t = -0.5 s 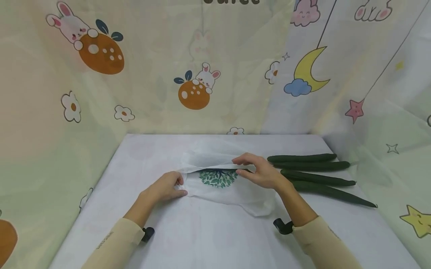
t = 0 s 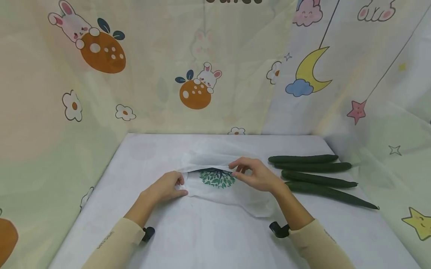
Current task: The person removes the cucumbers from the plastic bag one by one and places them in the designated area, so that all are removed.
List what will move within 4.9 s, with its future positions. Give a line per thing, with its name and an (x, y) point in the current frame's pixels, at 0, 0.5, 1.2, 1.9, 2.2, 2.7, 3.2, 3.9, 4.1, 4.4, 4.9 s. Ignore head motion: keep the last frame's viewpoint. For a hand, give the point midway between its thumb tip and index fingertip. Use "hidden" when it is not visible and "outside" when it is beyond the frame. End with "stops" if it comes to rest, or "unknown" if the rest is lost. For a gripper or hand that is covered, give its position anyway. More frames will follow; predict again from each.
dark green cucumber: (214, 170) (214, 170) (210, 166) (211, 167) (211, 169) (210, 173) (212, 175) (212, 179) (209, 177) (207, 175) (206, 180)
white plastic bag with tree print: (226, 180) (225, 179) (222, 179) (221, 179) (221, 180) (221, 181) (221, 183) (223, 186) stops
right hand: (232, 173) (221, 180) (221, 170) (223, 168) (223, 169) (224, 174) (225, 177) (225, 182) (223, 182) stops

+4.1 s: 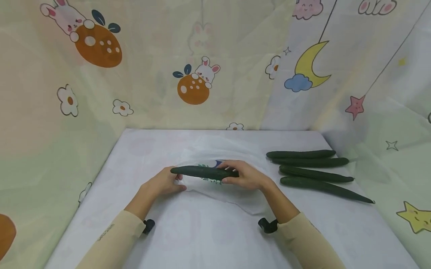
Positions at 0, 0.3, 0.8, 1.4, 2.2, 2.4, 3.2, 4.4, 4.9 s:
dark green cucumber: (207, 173) (204, 170) (202, 173) (205, 173) (219, 159) (227, 159) (263, 162) (308, 177) (311, 187)
right hand: (221, 177) (220, 175) (219, 177) (222, 178) (237, 168) (246, 167) (278, 169) (323, 185) (325, 193)

